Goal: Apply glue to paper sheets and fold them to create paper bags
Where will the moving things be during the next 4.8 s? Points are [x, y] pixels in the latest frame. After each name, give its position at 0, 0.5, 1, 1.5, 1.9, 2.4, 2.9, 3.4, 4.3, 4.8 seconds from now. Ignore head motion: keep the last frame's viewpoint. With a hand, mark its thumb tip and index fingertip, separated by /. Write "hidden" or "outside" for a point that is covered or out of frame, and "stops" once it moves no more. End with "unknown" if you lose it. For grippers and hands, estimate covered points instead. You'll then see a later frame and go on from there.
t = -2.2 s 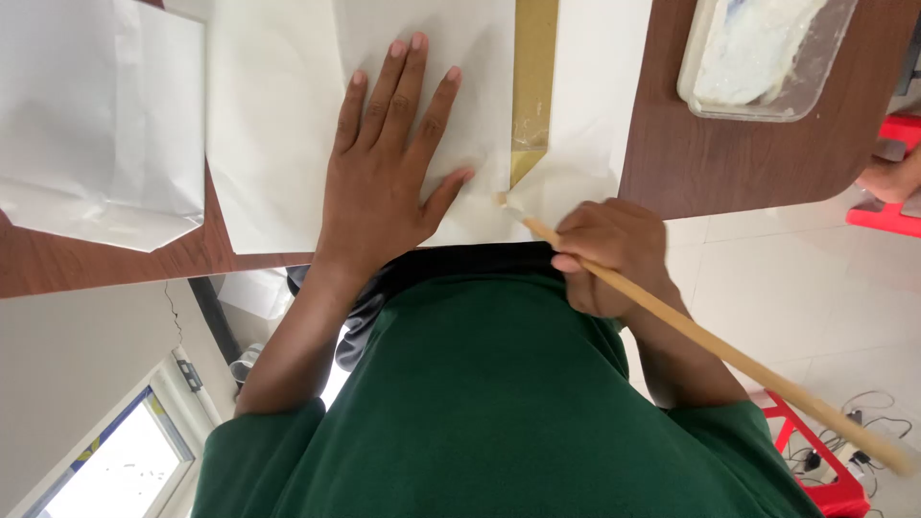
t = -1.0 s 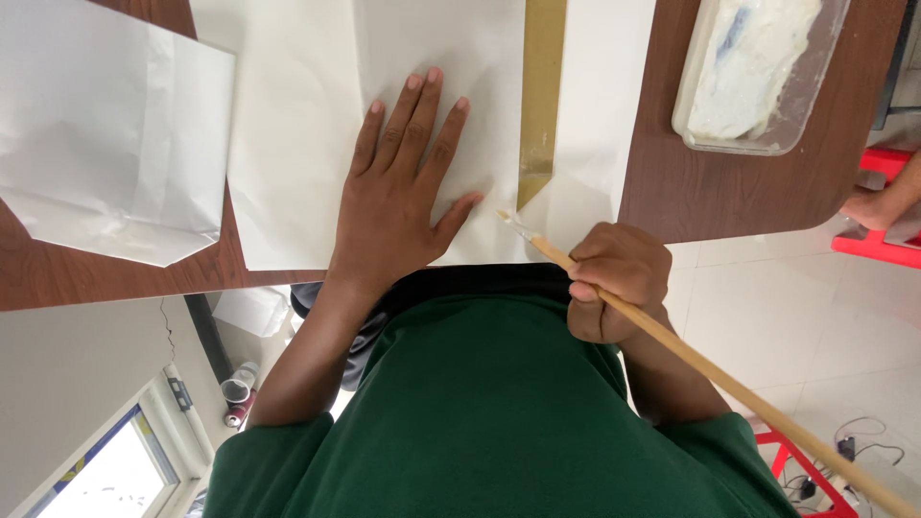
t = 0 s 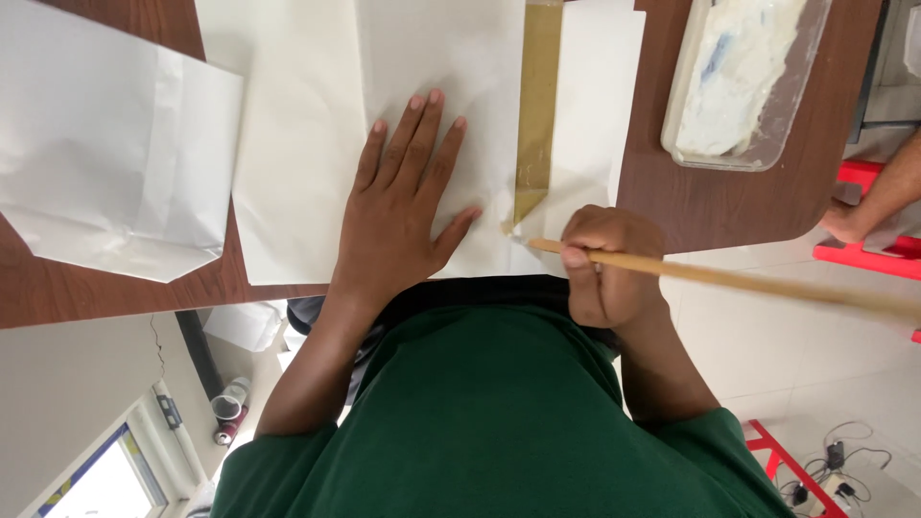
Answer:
long wooden glue brush: [698, 273] [705, 233] [666, 224] [671, 215] [731, 196] [691, 194] [741, 170] [775, 96] [757, 78] [757, 78]
left hand: [480, 201]/[462, 119] [479, 199]/[460, 117] [479, 200]/[457, 118] [480, 200]/[460, 122] [476, 197]/[466, 178] [587, 229]/[622, 214] [726, 111]/[709, 132] outside/[759, 27] [492, 150]/[484, 32] [486, 140]/[482, 19]
right hand: [563, 244]/[577, 268] [564, 221]/[568, 239] [563, 171]/[562, 170] [565, 160]/[562, 160] [679, 163]/[666, 161] [697, 175]/[684, 168] [778, 170]/[758, 164] [886, 113]/[889, 131] [708, 217]/[700, 228] [572, 157]/[586, 149]

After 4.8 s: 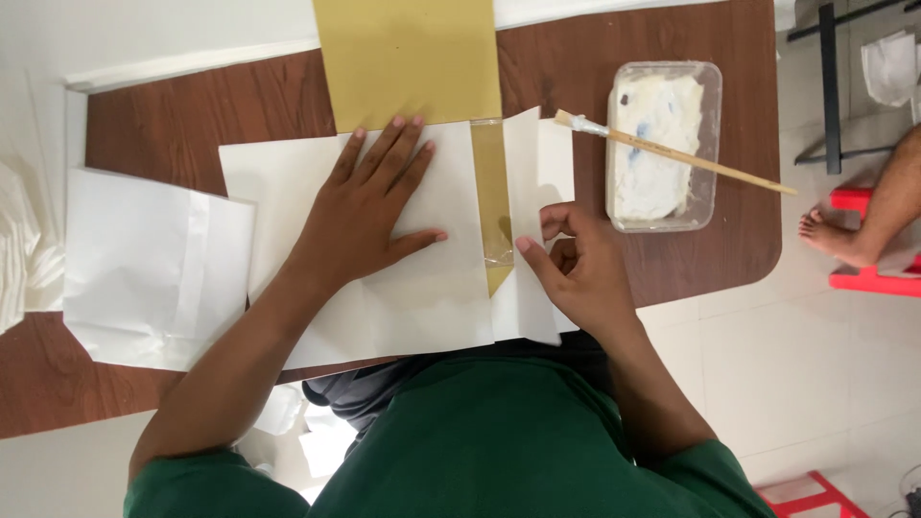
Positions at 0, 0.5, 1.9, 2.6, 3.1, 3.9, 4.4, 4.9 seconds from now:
thin white paper sheet: [449, 237] [434, 239] [429, 234] [433, 235] [432, 234] [431, 225] stops
left hand: [448, 231]/[432, 142] [448, 232]/[431, 141] [445, 232]/[435, 145] [445, 232]/[436, 147] [447, 233]/[436, 147] [451, 279]/[431, 149] [456, 288]/[432, 150] [452, 290]/[428, 150]
right hand: [520, 239]/[534, 229] [481, 224]/[492, 240] [472, 214]/[491, 232] [474, 219]/[495, 231] [476, 219]/[497, 230] [529, 299]/[524, 263] [519, 317]/[507, 322] [541, 316]/[527, 306]

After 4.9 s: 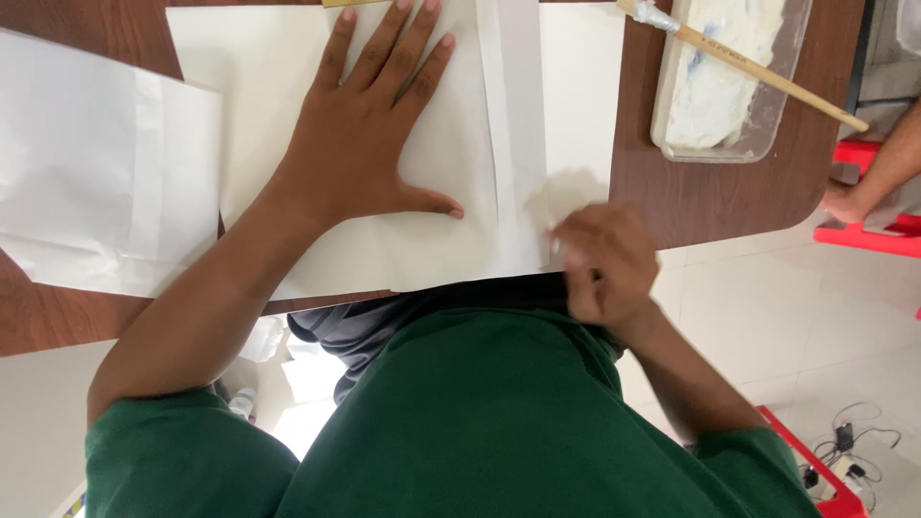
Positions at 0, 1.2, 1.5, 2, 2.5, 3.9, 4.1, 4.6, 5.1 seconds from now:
thin white paper sheet: [452, 135] [443, 142] [453, 147] [458, 156] [460, 149] [461, 159] [452, 154] [450, 153] [450, 144]
left hand: [468, 218]/[449, 35] [465, 224]/[445, 37] [458, 222]/[443, 40] [456, 302]/[471, 166] [446, 282]/[446, 239] [469, 247]/[453, 179] [438, 219]/[449, 188] [454, 165]/[437, 159] [441, 132]/[422, 139]
right hand: [574, 252]/[554, 240] [478, 303]/[480, 190] [509, 351]/[490, 279] [543, 242]/[539, 205] [553, 237]/[544, 198] [525, 196]/[523, 199] [520, 196]/[523, 194] [475, 167]/[501, 174] [477, 140]/[495, 154]

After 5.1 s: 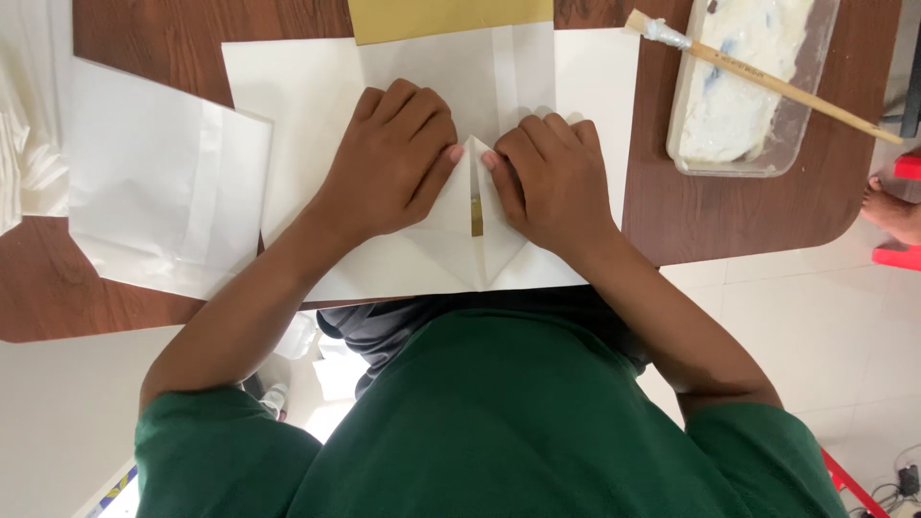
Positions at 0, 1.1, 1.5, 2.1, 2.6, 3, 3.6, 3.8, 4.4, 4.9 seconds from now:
left hand: [456, 142]/[439, 148] [461, 145]/[452, 122] [455, 167]/[465, 128] [447, 174]/[469, 118] [444, 172]/[464, 117] [443, 176]/[452, 125] [439, 176]/[426, 172] [442, 178]/[424, 173] [426, 182]/[413, 178] [420, 181]/[418, 182]
right hand: [491, 150]/[509, 163] [495, 139]/[519, 162] [489, 142]/[515, 161] [470, 271]/[474, 191] [474, 311]/[468, 265] [488, 297]/[470, 287] [501, 172]/[506, 157] [495, 174]/[508, 162] [512, 174]/[517, 167] [520, 173]/[512, 167]

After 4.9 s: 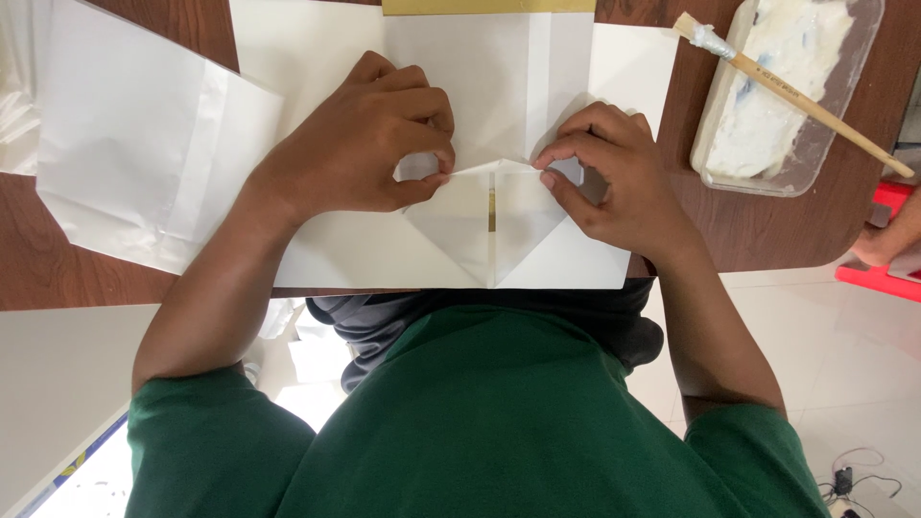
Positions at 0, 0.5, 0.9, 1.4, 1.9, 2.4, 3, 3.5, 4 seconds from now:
long wooden glue brush: [792, 95] [792, 95] [792, 95] [792, 95] [792, 95] [792, 95] [792, 95] [792, 95] [770, 141]
left hand: [442, 172]/[439, 173] [451, 181]/[461, 183] [473, 191]/[453, 173] [461, 183]/[449, 177] [458, 180]/[452, 178] [460, 191]/[446, 167] [461, 142]/[487, 123] [465, 142]/[495, 110] [559, 115]/[591, 54]
right hand: [544, 172]/[538, 165] [538, 166]/[525, 179] [541, 185]/[528, 195] [518, 167]/[546, 142] [546, 193]/[487, 193] [538, 228]/[513, 216] [519, 210]/[508, 164] [835, 145]/[831, 105] [775, 131]/[783, 118]

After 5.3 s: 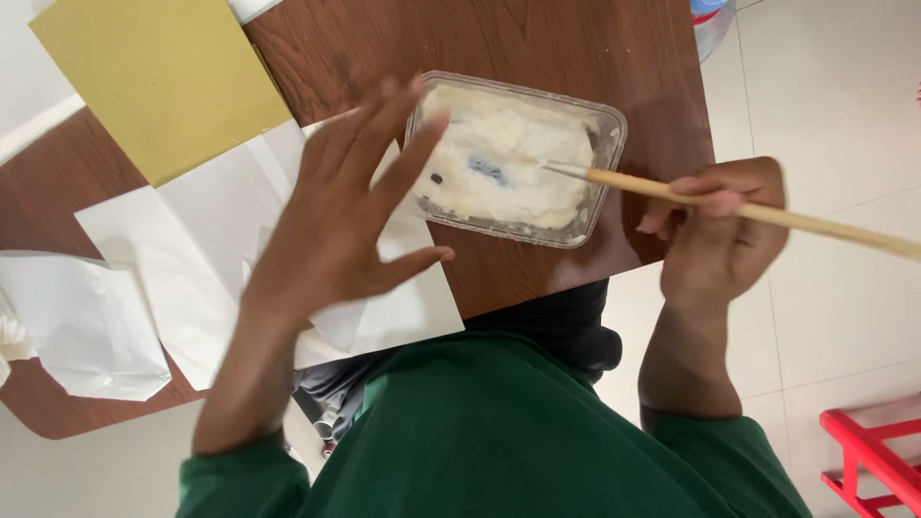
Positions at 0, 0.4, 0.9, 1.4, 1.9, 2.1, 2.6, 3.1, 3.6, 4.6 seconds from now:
long wooden glue brush: [734, 209] [710, 312] [661, 338] [699, 261] [726, 218] [705, 248] [464, 268] [412, 356] [418, 345] [408, 348]
clear plastic tub of glue: [511, 160] [497, 193] [508, 201] [511, 192] [504, 139] [501, 131] stops
thin white paper sheet: [266, 242] [266, 242] [266, 242] [266, 242] [266, 242] [266, 242] [278, 255] [285, 244] stops
left hand: [461, 248]/[440, 121] [472, 288]/[450, 154] [500, 298]/[440, 189] [511, 295]/[434, 186] [530, 270]/[430, 162] [315, 313]/[275, 265] [262, 262]/[246, 256] [254, 230]/[239, 241] stops
right hand: [729, 198]/[689, 189] [661, 280]/[647, 253] [600, 296]/[592, 275] [668, 244]/[650, 237] [752, 233]/[719, 226] [688, 272]/[679, 234] [352, 309]/[383, 285] [290, 328]/[315, 313] [280, 327]/[336, 305] [285, 340]/[306, 317]

